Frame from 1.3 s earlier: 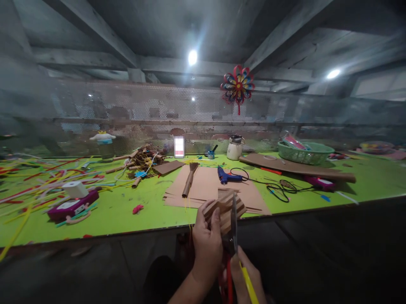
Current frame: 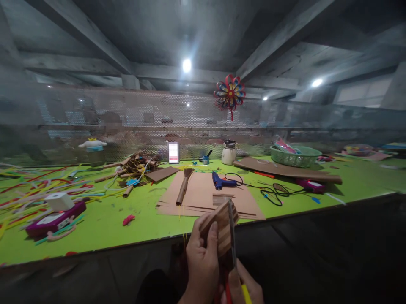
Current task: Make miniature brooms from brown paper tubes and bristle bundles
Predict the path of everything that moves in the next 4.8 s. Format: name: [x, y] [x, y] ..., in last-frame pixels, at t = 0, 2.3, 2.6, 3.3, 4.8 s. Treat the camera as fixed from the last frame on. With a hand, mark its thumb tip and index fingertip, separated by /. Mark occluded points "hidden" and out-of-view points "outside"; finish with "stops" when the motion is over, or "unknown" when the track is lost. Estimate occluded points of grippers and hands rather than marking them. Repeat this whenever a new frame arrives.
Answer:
red and yellow scissors: hidden hidden [240, 256] [258, 187] [262, 186]
pleated brown paper piece: [220, 226] [224, 233] [223, 236] [203, 219] [205, 193]
left hand: [217, 225]/[213, 218] [224, 237]/[223, 229] [223, 235]/[221, 229] [206, 219]/[210, 212] [203, 186]/[203, 190]

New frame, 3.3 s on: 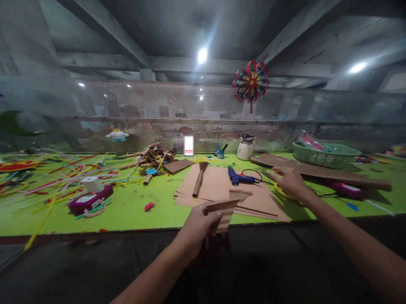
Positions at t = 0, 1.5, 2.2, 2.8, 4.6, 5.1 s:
pleated brown paper piece: [222, 214] [222, 187] [222, 175] [225, 178] [224, 183] [226, 181]
left hand: [225, 214]/[228, 207] [220, 180]/[219, 183] [219, 173]/[218, 180] [219, 175]/[218, 181] unknown
right hand: [269, 176]/[270, 173] [230, 174]/[231, 181] [226, 172]/[222, 164] [225, 174]/[224, 159] [224, 174]/[223, 161] [228, 165]/[226, 161]

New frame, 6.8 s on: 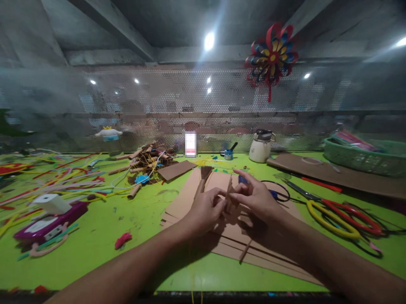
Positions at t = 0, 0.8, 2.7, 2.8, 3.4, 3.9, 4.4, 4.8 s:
pleated brown paper piece: [230, 194] [229, 195] [231, 194] [232, 194] [234, 189] [237, 186] [234, 192] [223, 203]
right hand: [231, 195]/[232, 172] [230, 200]/[228, 175] [228, 199]/[230, 173] [229, 198]/[231, 172] [230, 196]/[228, 194] [228, 195]/[232, 200] [232, 199]/[230, 203] [227, 209]/[222, 210]

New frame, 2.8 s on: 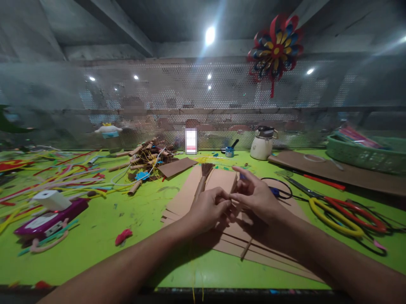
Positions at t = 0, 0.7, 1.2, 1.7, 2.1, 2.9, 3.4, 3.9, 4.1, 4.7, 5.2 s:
pleated brown paper piece: [233, 191] [235, 185] [239, 183] [236, 189] [224, 200] [230, 182] [230, 196] hidden hidden hidden hidden
pleated brown paper piece: hidden hidden hidden hidden hidden hidden [253, 222] [238, 209] [235, 201] [232, 199] [231, 193]
left hand: [233, 201]/[231, 205] [239, 197]/[229, 202] [236, 197]/[233, 206] [236, 200]/[229, 205] [234, 201]/[228, 207] [226, 198]/[226, 203] [221, 189]/[218, 197] [236, 199]/[240, 194] [230, 196]/[232, 188] [227, 191]/[230, 188] [224, 186]/[226, 186]
right hand: [230, 195]/[232, 168] [232, 193]/[229, 191] [230, 192]/[233, 197] [233, 196]/[231, 200] [228, 206]/[223, 208] [231, 186]/[231, 194] [259, 216]/[259, 215] [242, 200]/[240, 200] [241, 190]/[236, 183] [240, 190]/[236, 180] [247, 178]/[247, 172]

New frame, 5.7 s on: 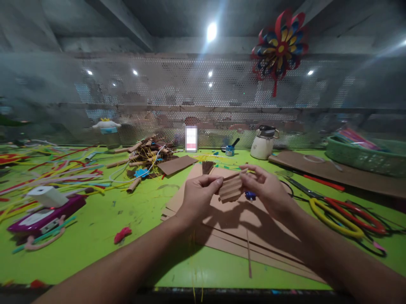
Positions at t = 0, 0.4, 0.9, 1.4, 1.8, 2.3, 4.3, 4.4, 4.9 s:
pleated brown paper piece: [230, 188] [235, 195] [235, 194] [234, 197] [233, 191] [235, 192] [232, 187] [234, 186] [241, 181]
left hand: [224, 180]/[225, 182] [230, 191]/[237, 191] [231, 192]/[233, 190] [229, 194]/[231, 198] [228, 192]/[229, 195] [231, 194]/[236, 190] [231, 195]/[234, 196] [231, 195]/[234, 195] [236, 194]/[236, 201]
right hand: [243, 175]/[241, 167] [237, 186]/[241, 161] [236, 188]/[236, 166] [244, 181]/[244, 179] [239, 180]/[238, 184] [234, 186]/[238, 192] [230, 191]/[235, 195] [231, 192]/[234, 192] [236, 189]/[239, 191]

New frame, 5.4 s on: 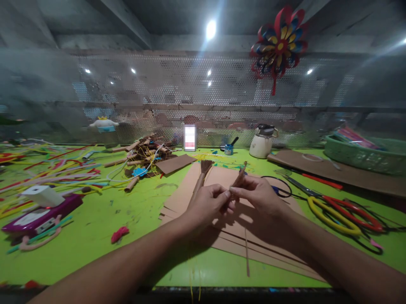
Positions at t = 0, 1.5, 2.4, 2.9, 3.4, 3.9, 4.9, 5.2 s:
pleated brown paper piece: hidden hidden hidden [221, 192] [221, 193] [224, 197] [223, 200] [227, 185]
pleated brown paper piece: [238, 181] [237, 176] [219, 172] [212, 168] [213, 174] [216, 178] [217, 175] [218, 174]
left hand: [233, 192]/[231, 200] [232, 189]/[235, 199] [223, 185]/[222, 194] [218, 179]/[216, 185] [217, 188]/[215, 192] [222, 190]/[218, 194] [222, 188]/[219, 192] [223, 186]/[222, 193]
right hand: [230, 190]/[234, 194] [236, 186]/[233, 189] [228, 202]/[226, 204] [238, 194]/[230, 189] [231, 199]/[225, 203] [231, 198]/[228, 206] [228, 209]/[235, 214] [232, 194]/[236, 203]

